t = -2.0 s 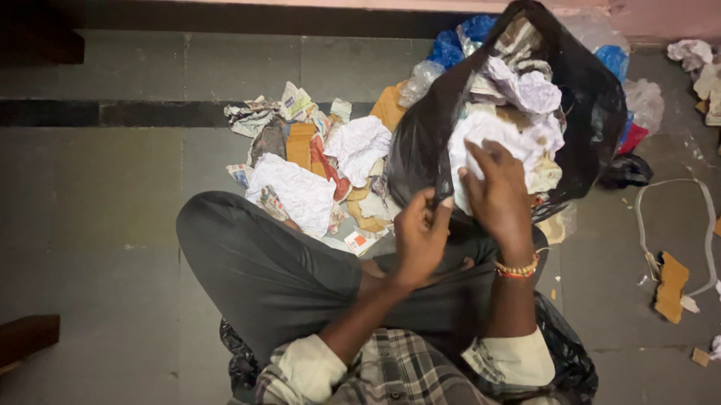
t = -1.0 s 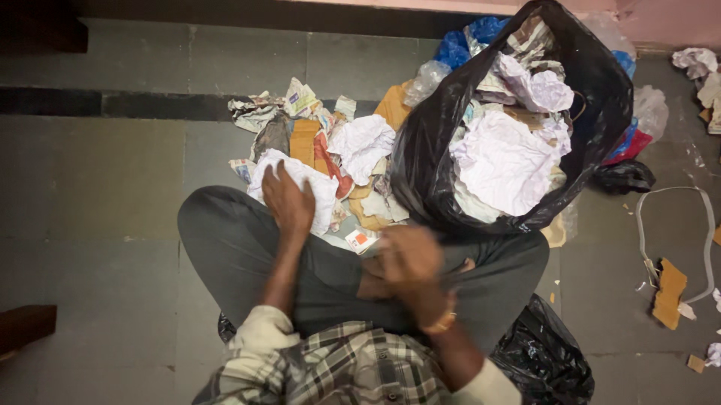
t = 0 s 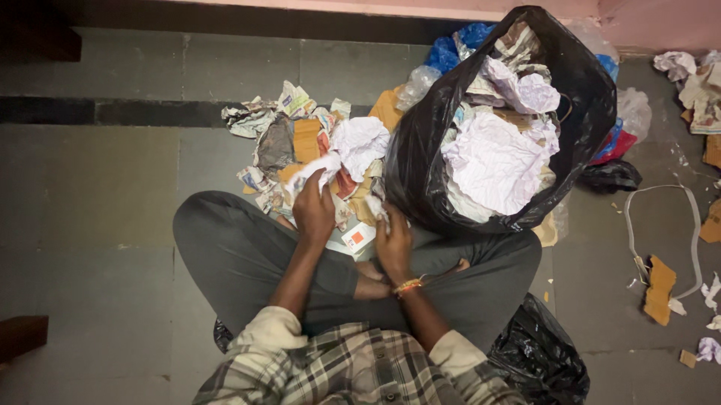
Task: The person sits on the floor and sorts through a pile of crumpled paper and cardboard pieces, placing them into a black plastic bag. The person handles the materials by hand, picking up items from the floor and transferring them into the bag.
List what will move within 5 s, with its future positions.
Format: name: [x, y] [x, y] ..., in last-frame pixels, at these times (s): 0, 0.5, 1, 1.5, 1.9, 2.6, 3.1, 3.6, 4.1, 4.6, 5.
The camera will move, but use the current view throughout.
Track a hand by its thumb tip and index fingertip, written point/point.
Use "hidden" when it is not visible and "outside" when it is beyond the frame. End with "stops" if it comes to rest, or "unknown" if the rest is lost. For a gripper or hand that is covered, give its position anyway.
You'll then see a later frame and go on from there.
large wrinkled white paper sheet: [315, 174] [343, 220] [395, 203] [570, 104] [542, 136] [549, 120] stops
stained newspaper scrap: hidden hidden [373, 237] [373, 237] [373, 237] [373, 237] [357, 233] [363, 206] [359, 196] [365, 209] [347, 201]
left hand: [327, 185]/[321, 171] [327, 206]/[322, 192] [295, 192]/[291, 178] [314, 200]/[317, 186] [314, 200]/[318, 188] [324, 210]/[325, 199] [342, 223]/[342, 207] [348, 215]/[346, 189] [348, 209]/[348, 189] [352, 208]/[354, 195] [335, 196]/[333, 188]
right hand: [382, 218]/[386, 204] [358, 234]/[377, 206] [434, 224]/[435, 206] [528, 174]/[543, 140] [495, 184]/[518, 161] [389, 262]/[393, 248] [370, 243]/[364, 213] [367, 209]/[369, 190] [373, 197]/[368, 196] [371, 206]/[371, 202] [376, 202]/[372, 198]

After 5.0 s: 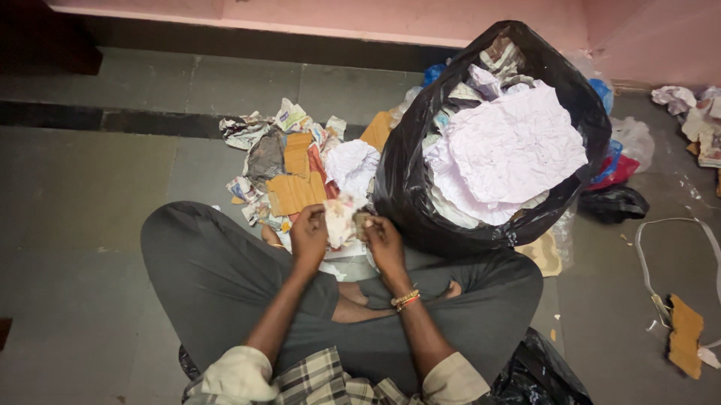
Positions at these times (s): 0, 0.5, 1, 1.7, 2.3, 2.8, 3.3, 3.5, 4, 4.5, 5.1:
stained newspaper scrap: [340, 222] [410, 115] [520, 154] [463, 148] stops
torn brown cardboard piece: [296, 194] [296, 194] [296, 194] [296, 194] [308, 197] [314, 201] [364, 212] [402, 228] [532, 153] [524, 165] [524, 165]
small grey paper scrap: hidden hidden hidden hidden hidden hidden hidden [383, 266] [387, 263] [380, 263] [381, 250]
red and white paper: [321, 174] [321, 174] [321, 174] [321, 174] [321, 174] [321, 174] [321, 174] [321, 174] [321, 174] [321, 174] [323, 189]
left hand: [327, 216]/[326, 208] [372, 116]/[371, 98] [501, 165]/[505, 137] [308, 213]/[285, 180] [304, 196]/[272, 182] [297, 193]/[295, 186] [341, 231]/[340, 217] [319, 217]/[310, 207] [337, 220]/[312, 208] [341, 226]/[327, 214] [343, 225]/[333, 210]
right hand: [369, 224]/[366, 221] [367, 224]/[364, 215] [363, 239]/[369, 227] [361, 254]/[365, 225] [346, 261]/[353, 232] [359, 239]/[362, 230] [353, 247]/[360, 230] [372, 255]/[386, 249] [503, 188]/[515, 168] [370, 266]/[377, 249] [382, 255]/[377, 236]

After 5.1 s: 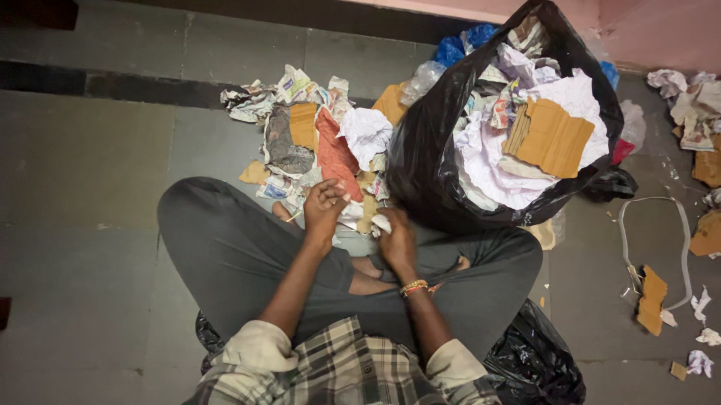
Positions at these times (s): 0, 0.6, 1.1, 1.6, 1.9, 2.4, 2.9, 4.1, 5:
small grey paper scrap: [381, 224] [393, 219] [407, 213] [537, 116] [511, 133] stops
red and white paper: [337, 161] [330, 159] [333, 157] [317, 161] stops
crumpled white paper: [365, 134] [365, 134] [365, 134] [365, 134] [365, 134] [339, 141] [316, 146] [346, 171] [346, 171]
large brown cardboard piece: [390, 104] [390, 104] [390, 104] [390, 104] [390, 104] [390, 104] [390, 104] [375, 107] [598, 91]
grey wrinkled newspaper piece: [286, 143] [286, 143] [286, 143] [286, 143] [266, 118] [257, 126] [244, 119] [255, 131] [262, 133]
small rectangular cardboard piece: [303, 125] [303, 125] [303, 125] [303, 125] [303, 125] [303, 125] [281, 130] stops
left hand: [346, 199]/[336, 183] [305, 150]/[290, 128] [307, 157]/[299, 149] [318, 163]/[310, 148] [300, 157]/[282, 142] [285, 159]/[253, 152] [294, 155]/[253, 145] [294, 158]/[256, 147] [290, 160]/[258, 149]
right hand: [386, 229]/[381, 210] [367, 231]/[366, 209] [398, 207]/[403, 189] [471, 146]/[536, 124] [350, 192]/[356, 171] [337, 116]/[355, 108] [337, 120]/[344, 109] [353, 129]/[361, 115] [557, 158]/[598, 140]

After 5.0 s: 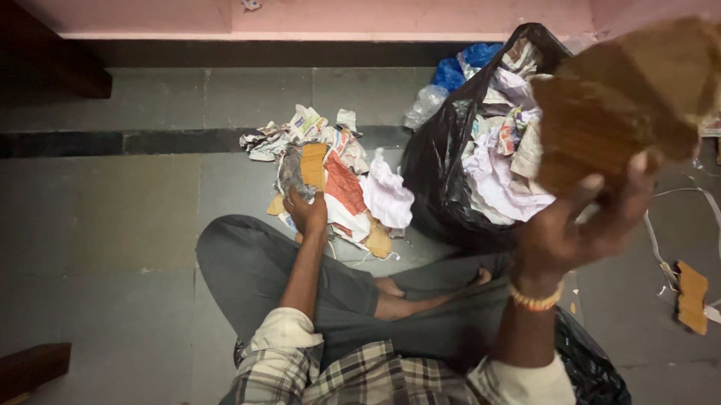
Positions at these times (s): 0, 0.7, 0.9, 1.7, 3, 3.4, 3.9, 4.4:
crumpled white paper: [386, 194] [386, 194] [386, 194] [386, 194] [391, 213] [394, 222] [380, 224] [474, 223]
large brown cardboard piece: [620, 107] [526, 116] [526, 117] [503, 125] [511, 133] stops
grey wrinkled newspaper piece: [293, 172] [294, 175] [293, 174] [291, 173] [346, 158] [353, 170] stops
left hand: [319, 193]/[289, 185] [319, 194]/[289, 187] [319, 194]/[289, 187] [319, 194]/[290, 188] [355, 201]/[353, 187] [360, 211]/[359, 192] [341, 197]/[332, 184] [361, 201]/[350, 186]
right hand: [590, 176]/[629, 158] [496, 150]/[515, 128] [494, 146]/[512, 121] [486, 141]/[495, 121] [392, 244]/[399, 221] [395, 247]/[405, 233] [395, 247]/[400, 236] [478, 255]/[489, 251]

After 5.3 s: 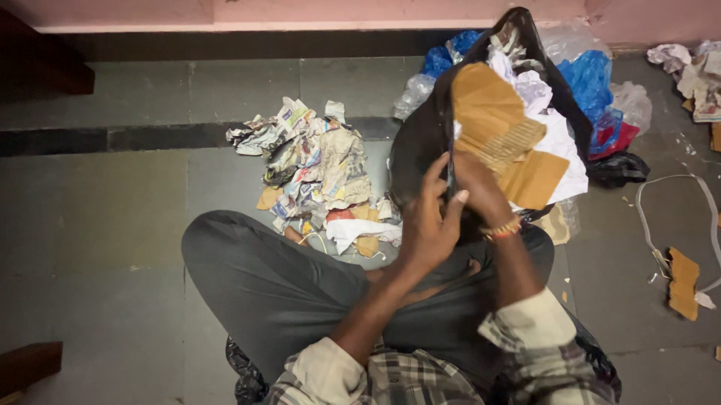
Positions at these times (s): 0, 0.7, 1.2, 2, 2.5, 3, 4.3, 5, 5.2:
black plastic garbage bag: [487, 133] [491, 128] [479, 126] [486, 129] [495, 133] [502, 130] [516, 145] stops
large brown cardboard piece: [492, 118] [487, 119] [479, 143] [490, 146] [490, 146] [490, 146] [480, 164] [486, 150] [486, 150]
left hand: [464, 194]/[444, 154] [444, 189]/[427, 163] [444, 187]/[444, 182] [431, 191]/[428, 185] [431, 190]/[429, 185] [478, 189]/[457, 165] [518, 218]/[528, 189] [442, 136]/[449, 129] [297, 117]/[297, 110]
right hand: [447, 180]/[447, 164] [475, 143]/[483, 121] [432, 170]/[445, 136] [583, 165]/[595, 156] [596, 167]/[615, 174] [619, 170]/[604, 197] [629, 208]/[630, 206] [491, 242]/[499, 243] [374, 236]/[373, 219]

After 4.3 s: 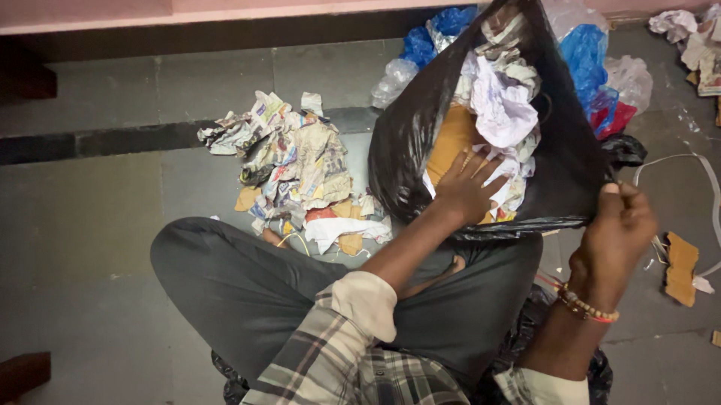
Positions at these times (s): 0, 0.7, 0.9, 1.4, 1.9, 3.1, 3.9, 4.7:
small red-printed paper scrap: [321, 214] [321, 214] [321, 214] [321, 214] [304, 217] [319, 218] [468, 155] [462, 170]
crumpled black and white newspaper: [225, 134] [225, 134] [225, 134] [225, 134] [225, 134] [223, 142] [226, 125] [297, 212]
left hand: [496, 206]/[506, 175] [405, 131]/[413, 123] [253, 116]/[253, 108] [251, 161]/[251, 156] [261, 166]/[261, 166] [263, 160]/[258, 151] [256, 148]/[255, 144] [313, 223]/[317, 215]
right hand: [607, 192]/[608, 190] [462, 241]/[469, 243] [345, 238]/[341, 221] [317, 207]/[319, 189] [306, 218]/[305, 196] [317, 208]/[315, 196] [467, 170]/[476, 158] [297, 235]/[300, 200]

